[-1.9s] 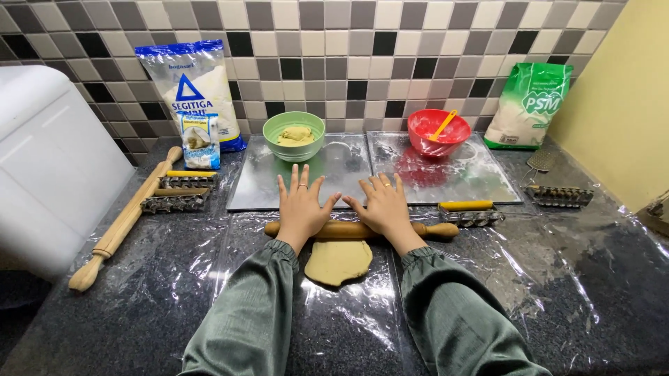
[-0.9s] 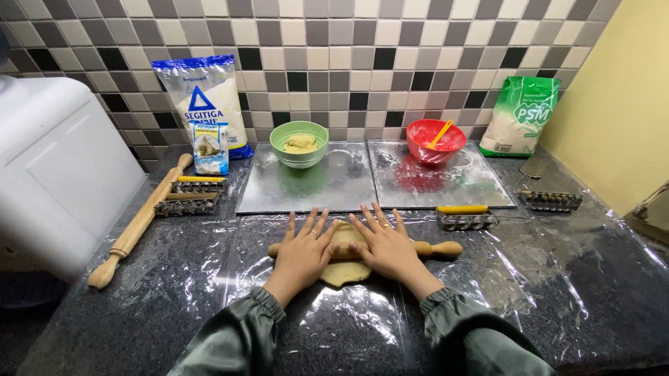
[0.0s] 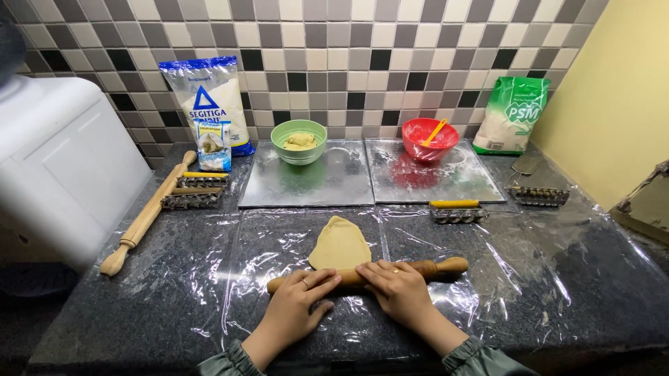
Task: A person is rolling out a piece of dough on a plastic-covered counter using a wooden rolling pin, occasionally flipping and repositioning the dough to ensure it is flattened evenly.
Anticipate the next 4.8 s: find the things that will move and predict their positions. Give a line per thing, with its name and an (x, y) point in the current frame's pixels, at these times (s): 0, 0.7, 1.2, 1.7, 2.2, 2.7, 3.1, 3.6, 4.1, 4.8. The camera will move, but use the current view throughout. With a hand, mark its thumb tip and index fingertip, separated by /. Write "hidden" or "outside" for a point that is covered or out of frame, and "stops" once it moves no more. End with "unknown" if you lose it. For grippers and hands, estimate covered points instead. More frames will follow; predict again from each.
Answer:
dark wooden rolling pin: (367, 276) (364, 251) (360, 230) (366, 232) (413, 224) (422, 227) (425, 228) (425, 228) (424, 229) (366, 235)
flattened piece of dough: (341, 250) (341, 250) (341, 250) (341, 250) (340, 249) (341, 248) (355, 234) (341, 249) (341, 254) (341, 254)
left hand: (332, 303)/(341, 278) (342, 245)/(329, 217) (328, 196)/(309, 177) (314, 184)/(303, 175) (335, 218)/(326, 217) (344, 221)/(337, 216) (346, 189)/(340, 181) (338, 234)/(330, 231) (322, 194)/(322, 195) (319, 190)/(319, 193)
right hand: (366, 283)/(357, 267) (352, 234)/(348, 220) (345, 195)/(360, 190) (343, 241)/(346, 224) (390, 222)/(394, 214) (376, 208)/(379, 195) (351, 209)/(350, 203) (353, 237)/(352, 227) (403, 239)/(404, 218) (349, 249)/(338, 232)

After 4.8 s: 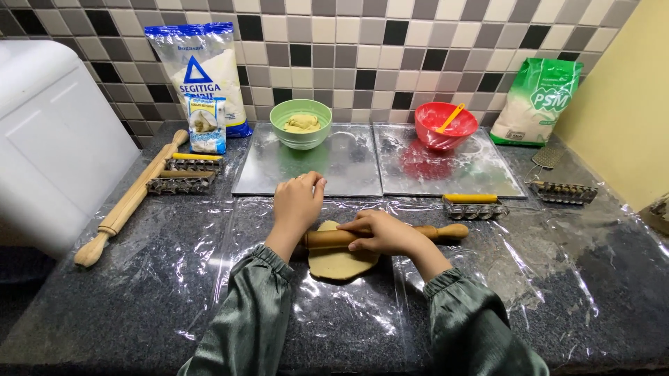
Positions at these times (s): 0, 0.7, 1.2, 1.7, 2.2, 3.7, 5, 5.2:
dark wooden rolling pin: (374, 237) (367, 233) (370, 257) (375, 287) (366, 240) (370, 244) (353, 249) (352, 238)
left hand: (322, 182)/(321, 185) (340, 202)/(331, 186) (338, 262)/(339, 234) (325, 300)/(345, 281) (330, 213)/(317, 195) (339, 197)/(320, 184) (328, 251)/(323, 221) (334, 230)/(323, 202)
right hand: (353, 250)/(342, 229) (352, 209)/(357, 188) (360, 259)/(354, 232) (371, 294)/(361, 275) (343, 211)/(350, 190) (360, 195)/(367, 192) (384, 241)/(385, 228) (377, 225)/(378, 211)

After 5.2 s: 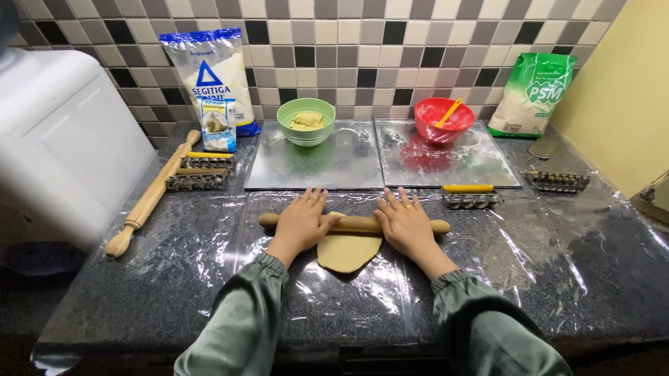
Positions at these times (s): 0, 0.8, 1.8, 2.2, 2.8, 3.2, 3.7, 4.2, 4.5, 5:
dark wooden rolling pin: (353, 223) (351, 245) (350, 239) (347, 226) (352, 249) (351, 262) (346, 241) (342, 229) (355, 255) (373, 216)
left hand: (337, 217)/(326, 193) (331, 265)/(323, 231) (333, 257)/(322, 220) (341, 231)/(322, 197) (304, 229)/(302, 205) (304, 256)/(294, 232) (308, 208)/(290, 184) (304, 188)/(285, 164) (314, 241)/(302, 211) (333, 188)/(333, 170)
right hand: (376, 212)/(378, 200) (379, 258)/(373, 234) (376, 240)/(364, 223) (364, 212)/(364, 196) (407, 220)/(403, 209) (407, 248)/(402, 231) (392, 203)/(400, 188) (390, 191)/(403, 180) (390, 264)/(411, 231) (421, 204)/(433, 222)

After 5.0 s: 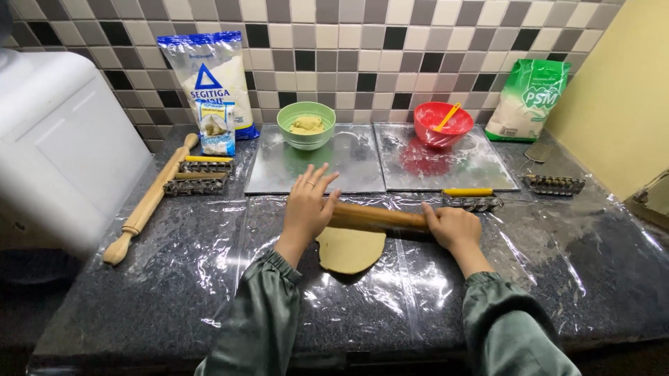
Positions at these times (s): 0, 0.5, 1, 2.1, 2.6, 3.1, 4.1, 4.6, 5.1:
dark wooden rolling pin: (376, 219) (392, 211) (396, 216) (396, 216) (396, 216) (396, 216) (384, 210) (350, 250) (343, 221)
flattened piece of dough: (350, 244) (351, 246) (351, 244) (358, 230) (354, 242) (356, 224) (344, 244) stops
yellow-handled metal roller cutter: (470, 200) (427, 198) (403, 198) (454, 202) (449, 199) stops
left hand: (338, 193)/(338, 174) (336, 220)/(330, 205) (342, 226)/(330, 215) (353, 202)/(359, 202) (341, 185)/(347, 197) (348, 196)/(339, 203) (326, 186)/(321, 173) (342, 257)/(321, 210) (315, 189)/(307, 180)
right hand: (424, 207)/(435, 224) (392, 201)/(397, 200) (417, 194)/(420, 185) (477, 188)/(483, 183) (354, 203)/(354, 218) (365, 192)/(368, 213) (378, 221)/(380, 203) (348, 239)/(346, 220) (334, 192)/(351, 183)

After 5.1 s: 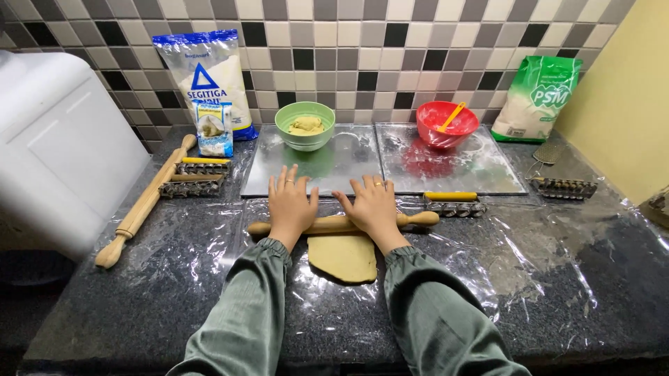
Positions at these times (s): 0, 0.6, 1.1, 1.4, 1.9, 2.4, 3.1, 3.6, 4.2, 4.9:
dark wooden rolling pin: (344, 223) (346, 221) (347, 240) (347, 230) (349, 226) (344, 243) (340, 285) (343, 244) (339, 296) (337, 263)
left hand: (315, 190)/(308, 181) (343, 204)/(316, 174) (330, 238)/(316, 210) (340, 217)/(315, 198) (338, 209)/(320, 192) (297, 213)/(280, 188) (279, 297)/(284, 268) (305, 210)/(290, 184) (298, 309)/(282, 276) (294, 247)/(296, 227)
right hand: (335, 194)/(353, 184) (340, 198)/(351, 177) (342, 249)/(357, 215) (350, 217)/(348, 203) (342, 220)/(354, 197) (396, 220)/(395, 205) (406, 291)/(396, 268) (386, 222)/(391, 198) (403, 300)/(399, 277) (385, 253)/(384, 235)

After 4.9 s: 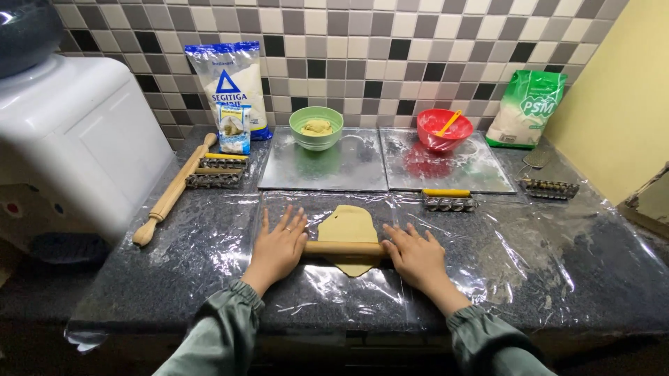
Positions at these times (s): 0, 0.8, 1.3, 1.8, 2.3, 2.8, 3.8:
dark wooden rolling pin: (344, 249) (350, 241) (348, 213) (350, 226) (351, 209) (350, 221) (351, 205)
left hand: (306, 235)/(307, 218) (329, 221)/(318, 202) (330, 169)/(322, 158) (346, 205)/(336, 187) (340, 171)/(330, 156) (333, 205)/(327, 193) (347, 179)/(336, 160)
right hand: (386, 243)/(385, 228) (367, 221)/(383, 204) (335, 186)/(350, 165) (342, 225)/(349, 200) (337, 191)/(344, 171) (341, 221)/(350, 205) (346, 185)/(351, 166)

